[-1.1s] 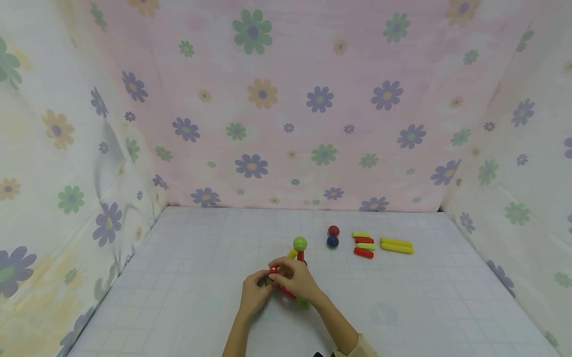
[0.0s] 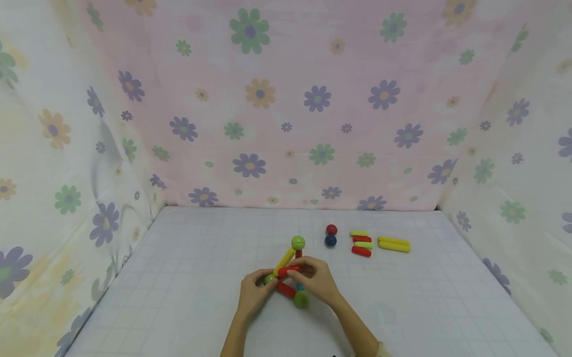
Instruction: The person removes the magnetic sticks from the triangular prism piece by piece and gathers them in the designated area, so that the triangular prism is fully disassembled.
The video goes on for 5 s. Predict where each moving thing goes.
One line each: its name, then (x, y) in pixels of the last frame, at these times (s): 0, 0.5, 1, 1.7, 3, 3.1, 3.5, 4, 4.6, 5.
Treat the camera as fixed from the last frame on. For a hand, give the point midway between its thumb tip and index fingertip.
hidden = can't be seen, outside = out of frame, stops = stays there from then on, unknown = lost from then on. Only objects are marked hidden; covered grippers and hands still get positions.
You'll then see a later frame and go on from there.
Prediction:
short red magnetic stick: (289, 271) (319, 267) (352, 262) (362, 260) stops
green magnetic ball: (299, 243) (299, 243) (299, 243) (299, 243) (299, 244) (300, 246) (301, 255) (300, 262) stops
long yellow magnetic stick: (284, 262) (284, 262) (284, 262) (284, 262) (284, 264) (285, 264) (284, 271) stops
short red magnetic stick: (299, 254) (299, 254) (299, 254) (299, 254) (299, 257) (301, 258) (301, 268) (300, 277) (299, 281) (297, 281)
green magnetic ball: (301, 299) (301, 299) (301, 299) (301, 299) (301, 300) (300, 303) (294, 315) (290, 322) (285, 325) (281, 325)
short light blue magnetic stick: (300, 287) (300, 287) (300, 287) (300, 287) (300, 281) (301, 283) (298, 295) (295, 301) (293, 304) (289, 305)
dark blue magnetic ball: hidden (299, 265) (299, 265) (299, 265) (300, 266) (301, 268) (301, 278) (300, 284) (299, 287) (297, 288)
short red magnetic stick: hidden (287, 273) (287, 273) (287, 273) (288, 273) (288, 274) (286, 282) (288, 287) stops
short red magnetic stick: (286, 290) (286, 290) (286, 290) (286, 290) (286, 290) (285, 292) (282, 301) (279, 307) (276, 310) (273, 310)
left hand: (283, 277) (282, 277) (282, 277) (282, 277) (282, 277) (282, 278) (282, 284) (300, 271) (305, 271) (305, 272)
right hand: (295, 270) (327, 265) (363, 260) (374, 259) (359, 246) (349, 244) (310, 252) (298, 263) (299, 267) (303, 262)

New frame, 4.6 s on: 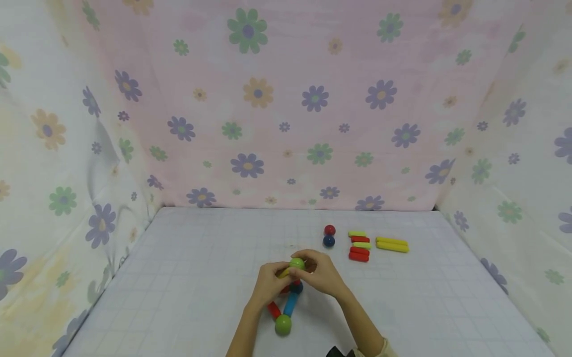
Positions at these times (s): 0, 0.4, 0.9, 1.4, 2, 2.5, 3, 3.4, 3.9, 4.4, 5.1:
green magnetic ball: (297, 265) (299, 264) (317, 254) (329, 255) stops
long yellow magnetic stick: (284, 273) (283, 274) (281, 275) (276, 278) (276, 279) (276, 279) (276, 279) (276, 279) (277, 278) (277, 273) (299, 258)
left hand: (303, 272) (303, 272) (297, 273) (282, 281) (274, 287) (269, 286) stops
right hand: (297, 267) (301, 262) (319, 252) (333, 253) (334, 253) (328, 249) (292, 260) (286, 274) (285, 276) (288, 270) (312, 258)

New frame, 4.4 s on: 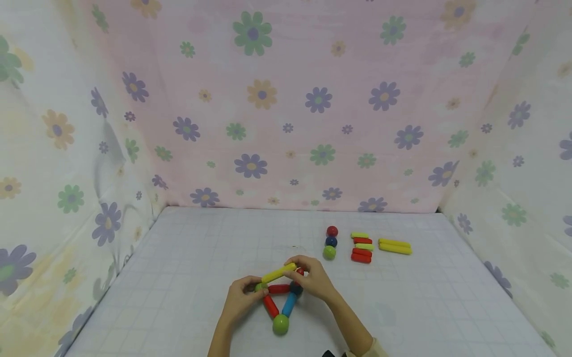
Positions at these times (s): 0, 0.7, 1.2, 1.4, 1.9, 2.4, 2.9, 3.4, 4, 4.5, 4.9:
long yellow magnetic stick: (279, 273) (302, 258) (332, 260) (346, 261) (377, 261) (396, 260) (398, 255) stops
left hand: (271, 288) (271, 288) (271, 285) (271, 283) (271, 281) (271, 281) (271, 281) (271, 281) (271, 281) (275, 281) (287, 281)
right hand: (290, 270) (314, 258) (344, 260) (359, 261) (390, 261) (408, 260) (412, 256) (413, 253) (404, 253) (348, 253) (307, 269)

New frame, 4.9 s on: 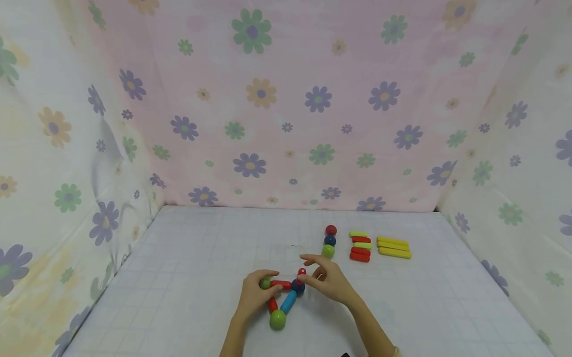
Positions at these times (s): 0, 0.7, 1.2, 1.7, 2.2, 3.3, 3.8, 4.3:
short red magnetic stick: (301, 275) (305, 273) (307, 273) (317, 267) (355, 263) (361, 262) stops
green magnetic ball: (278, 319) (277, 317) (276, 316) (275, 316) (275, 315) (276, 316) (281, 314) (297, 308)
short light blue magnetic stick: (289, 301) (286, 301) (285, 299) (284, 299) (284, 296) (285, 296) (288, 295) (297, 287)
dark blue magnetic ball: (298, 286) (292, 280) (292, 281) (292, 280) (292, 280) (292, 281) (295, 279) (297, 270)
short red magnetic stick: (273, 304) hidden hidden hidden (267, 299) (267, 298) (271, 298) (282, 297)
left hand: (286, 281) (301, 280) (300, 280) (296, 279) (270, 276) (266, 280) (269, 281) (276, 284)
right hand: (307, 268) (304, 276) (310, 275) (322, 268) (361, 263) (374, 265) (369, 263) (336, 270)

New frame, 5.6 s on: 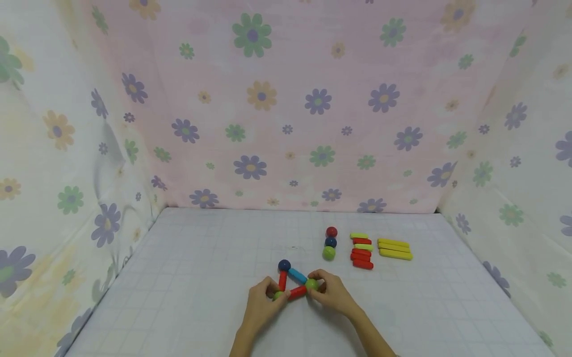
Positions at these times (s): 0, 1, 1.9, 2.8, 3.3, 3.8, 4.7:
green magnetic ball: (312, 286) (306, 287) (308, 282) (326, 272) (328, 269) (328, 265) (330, 264)
short light blue magnetic stick: (298, 276) (289, 290) stops
dark blue magnetic ball: (284, 266) (275, 290) (271, 290) stops
green magnetic ball: (280, 297) (294, 325) stops
short red magnetic stick: (282, 281) (284, 310) stops
short red magnetic stick: (298, 293) (300, 306) stops
right hand: (313, 287) (305, 288) (309, 281) (328, 272) (332, 269) (333, 265) (334, 262)

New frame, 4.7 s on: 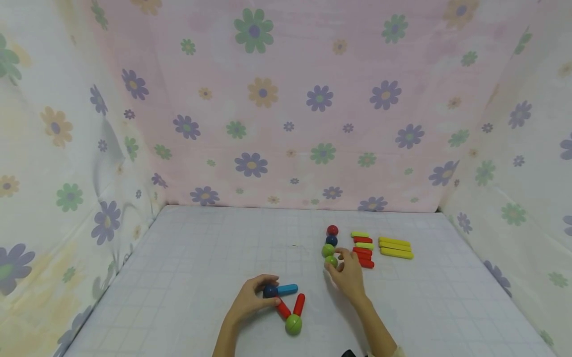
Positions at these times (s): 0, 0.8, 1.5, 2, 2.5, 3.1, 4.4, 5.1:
short light blue magnetic stick: (288, 290) (288, 289) (289, 288) (305, 274) (333, 277) (355, 272) (360, 267) (361, 268)
right hand: (334, 260) (294, 288) (294, 291) (309, 278) (339, 278) (363, 273) (363, 269) (307, 294)

